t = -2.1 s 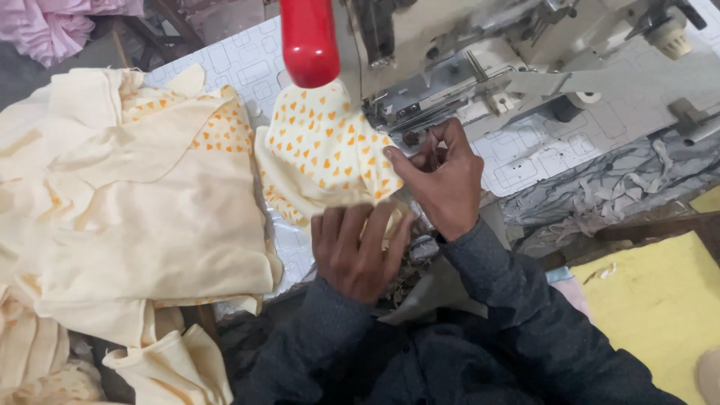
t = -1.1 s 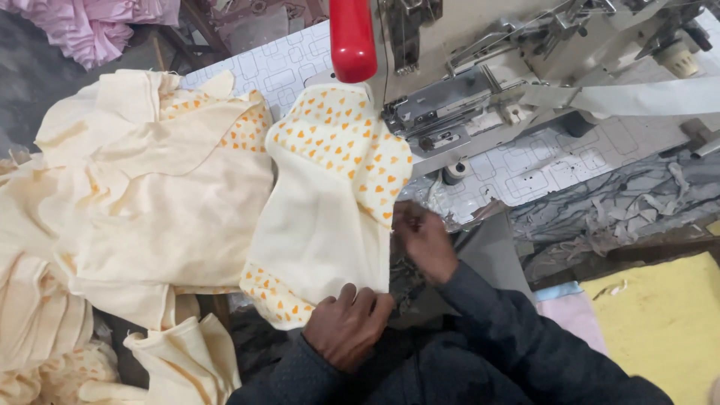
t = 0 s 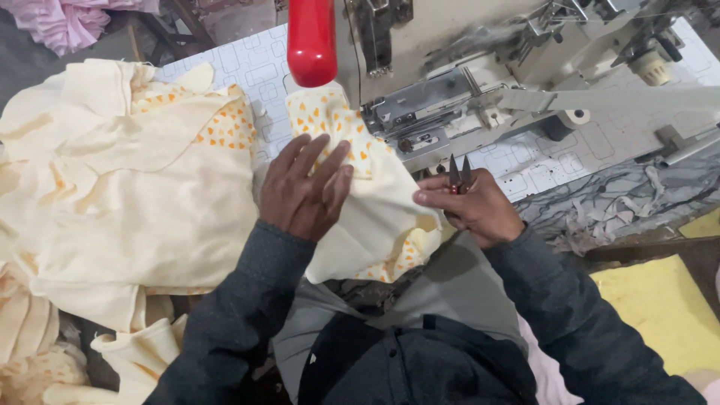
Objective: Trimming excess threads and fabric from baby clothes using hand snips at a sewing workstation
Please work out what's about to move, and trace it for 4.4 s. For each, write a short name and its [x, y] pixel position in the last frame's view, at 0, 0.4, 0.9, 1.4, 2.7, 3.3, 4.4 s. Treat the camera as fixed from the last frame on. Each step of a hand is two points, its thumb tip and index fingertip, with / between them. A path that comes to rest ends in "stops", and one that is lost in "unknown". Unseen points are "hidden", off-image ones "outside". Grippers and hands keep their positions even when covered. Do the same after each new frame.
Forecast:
red-handled thread snips: [459, 182] [437, 177] [451, 198] [480, 200] [423, 197] [444, 177] [354, 263]
cream baby garment with orange hearts: [366, 197] [347, 198] [355, 198] [352, 200] [327, 139] [330, 135] [282, 128]
left hand: [351, 170]/[350, 145] [322, 95]/[318, 83] [347, 216]/[368, 196] [367, 220]/[345, 186] [369, 215]/[382, 148] [372, 199]/[367, 169] [293, 162]/[300, 141]
right hand: [417, 198]/[418, 188] [394, 179]/[399, 169] [416, 205]/[420, 203] [434, 202]/[435, 196] [379, 191]/[379, 192] [401, 177]/[411, 172] [331, 266]/[326, 276]

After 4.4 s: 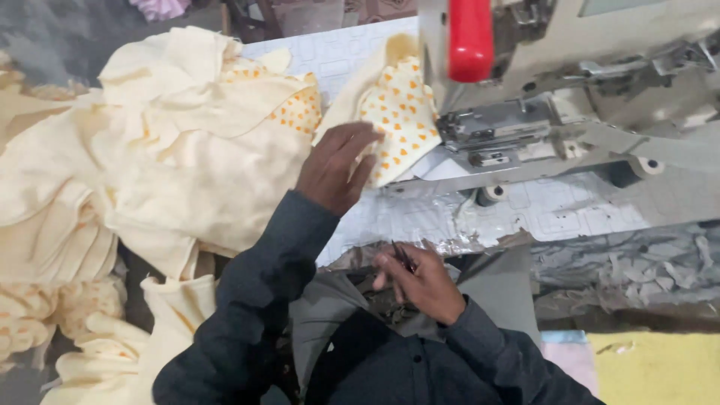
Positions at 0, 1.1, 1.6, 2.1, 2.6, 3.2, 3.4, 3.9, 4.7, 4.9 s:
red-handled thread snips: [404, 260] [458, 245] [504, 205] [490, 190] [446, 231] [464, 219] [485, 213] [511, 205] [528, 252] [419, 298]
cream baby garment with orange hearts: [385, 118] [435, 62] [435, 62] [435, 62] [435, 62] [435, 62] [435, 62] [400, 82] [298, 169] [292, 177]
cream baby garment with orange hearts: [202, 158] [347, 259] [387, 210] [390, 192] [394, 174] [398, 163] [397, 168] [411, 176] [413, 181] [407, 181]
left hand: [369, 153]/[381, 135] [364, 139]/[362, 126] [439, 168]/[445, 151] [431, 128]/[431, 118] [443, 186]/[465, 152] [436, 218]/[468, 158] [440, 234]/[465, 159] [374, 86]/[418, 72] [337, 249]/[338, 224] [338, 249]/[351, 215]
right hand: [383, 258]/[374, 267] [396, 264]/[407, 244] [458, 196]/[458, 199] [458, 182]/[458, 185] [403, 217]/[408, 215] [441, 203]/[438, 204] [456, 194]/[457, 191] [472, 198]/[492, 199] [500, 262]/[496, 223] [414, 290]/[388, 258]

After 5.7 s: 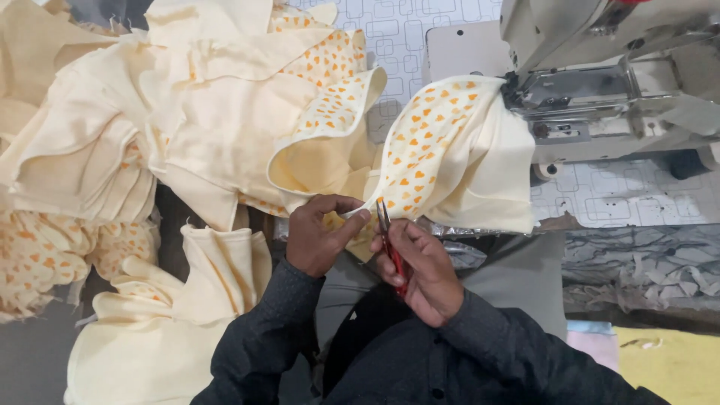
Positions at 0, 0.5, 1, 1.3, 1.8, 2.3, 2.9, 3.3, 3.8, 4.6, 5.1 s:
red-handled thread snips: [389, 242] [389, 235] [395, 231] [391, 218] [384, 222] [304, 150] [267, 144] [266, 132] [93, 365] [430, 333] [489, 210]
cream baby garment with orange hearts: [326, 152] [321, 155] [308, 159] [302, 161] [290, 161] [273, 222] [295, 215] [184, 320] outside [178, 352] [380, 196]
cream baby garment with orange hearts: [450, 158] [450, 158] [450, 158] [450, 158] [450, 158] [450, 158] [450, 158] [450, 158] [450, 158] [450, 158] [436, 146]
left hand: [365, 214]/[358, 204] [371, 221]/[366, 211] [367, 225]/[360, 213] [358, 219]/[354, 204] [362, 242]/[359, 229] [341, 272]/[310, 278] [275, 190]/[272, 225] [234, 279]/[234, 251] unknown
right hand: [395, 230]/[379, 231] [390, 216]/[378, 225] [394, 218]/[389, 224] [392, 234]/[397, 216] [381, 234]/[385, 220] [302, 159]/[283, 139] [270, 167]/[275, 146] [287, 154]/[291, 175] [51, 349]/[29, 359] [408, 324]/[386, 313] [474, 213]/[476, 195]

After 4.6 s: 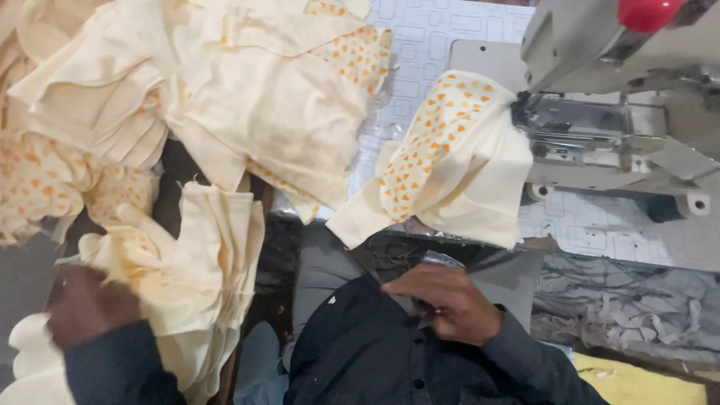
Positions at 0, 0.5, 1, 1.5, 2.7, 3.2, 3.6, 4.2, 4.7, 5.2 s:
red-handled thread snips: [423, 312] [492, 214] [464, 317] [577, 214] [553, 202] [555, 202] [526, 203] [530, 190] [573, 187] [572, 177]
cream baby garment with orange hearts: [169, 298] [423, 150] stops
cream baby garment with orange hearts: [450, 163] [455, 144] [482, 174] [466, 186] [458, 159] [452, 137] [454, 126] [462, 131] [493, 131] [477, 133]
left hand: [118, 282]/[93, 276] [426, 224]/[456, 191] [383, 224]/[410, 211] [379, 271]/[395, 270] [360, 219]/[370, 220] [359, 173]/[383, 179] [368, 164]/[394, 170] [420, 225]/[438, 219] [504, 223]/[516, 216] [451, 241]/[437, 241]
right hand: [404, 301]/[385, 287] [477, 214]/[482, 197] [475, 320]/[459, 302] [557, 199]/[559, 181] [515, 196]/[519, 188] [520, 192]/[526, 179] [505, 184]/[505, 178] [513, 167]/[510, 168] [533, 161]/[551, 180] [536, 151]/[558, 168]

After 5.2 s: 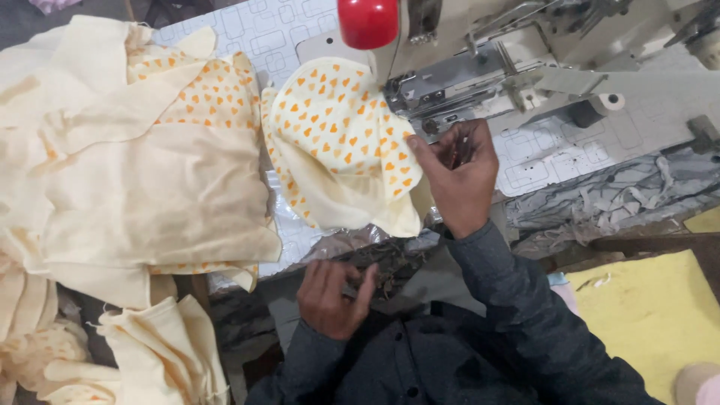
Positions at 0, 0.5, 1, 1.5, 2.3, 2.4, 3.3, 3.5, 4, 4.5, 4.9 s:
red-handled thread snips: [459, 152] [451, 185] [444, 214] [409, 223] [478, 169] [470, 167] [470, 177] [496, 187] [471, 169] [428, 192] [437, 196]
cream baby garment with orange hearts: [343, 152] [353, 184] [350, 185] [348, 179] [388, 185] [377, 184] [363, 168] [365, 177] [330, 131] stops
left hand: [374, 268]/[360, 275] [331, 270]/[333, 270] [409, 306]/[395, 285] [383, 158]/[398, 135] [359, 134]/[370, 112] [346, 115]/[361, 94] [383, 203]/[402, 178] [386, 218]/[364, 172] [342, 122]/[292, 72] [361, 163]/[369, 130] [401, 195]/[417, 132]
right hand: [413, 141]/[443, 147] [410, 232]/[400, 208] [416, 205]/[404, 196] [372, 227]/[368, 218] [431, 175]/[435, 159] [424, 172]/[431, 158] [426, 187]/[446, 188] [446, 193]/[469, 191] [425, 168]/[451, 170] [391, 188]/[399, 191] [402, 184]/[398, 188]

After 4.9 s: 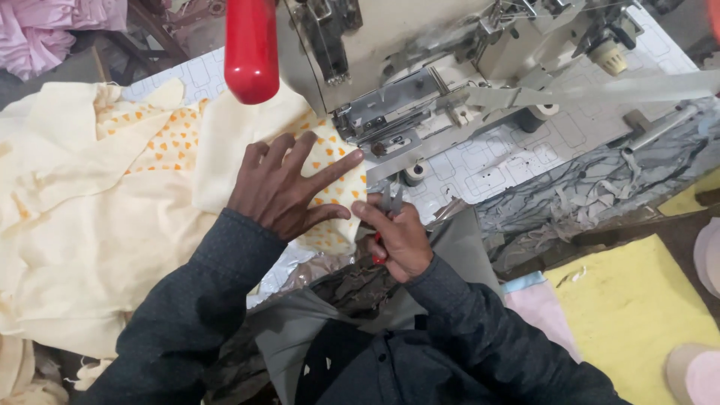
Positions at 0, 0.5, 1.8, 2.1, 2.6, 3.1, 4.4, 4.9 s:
red-handled thread snips: [388, 209] [411, 177] [360, 256] [361, 261] [372, 245] [387, 224] [405, 182] [402, 196]
cream baby garment with orange hearts: [281, 158] [280, 151] [237, 113] stops
cream baby garment with orange hearts: [107, 214] [107, 214] [98, 225] [141, 210] [103, 290] [304, 314] [294, 192] [298, 175]
left hand: [352, 212]/[357, 153] [348, 203]/[337, 171] [211, 212]/[206, 185] [96, 184]/[83, 176] [210, 287]/[214, 289] [252, 217]/[255, 219] [333, 146]/[327, 120] [308, 157]/[319, 137]
right hand: [353, 202]/[352, 206] [372, 173]/[395, 176] [337, 258]/[337, 260] [338, 270]/[339, 272] [251, 326]/[247, 258] [344, 235]/[345, 226] [374, 180]/[373, 183] [367, 187]/[369, 192]

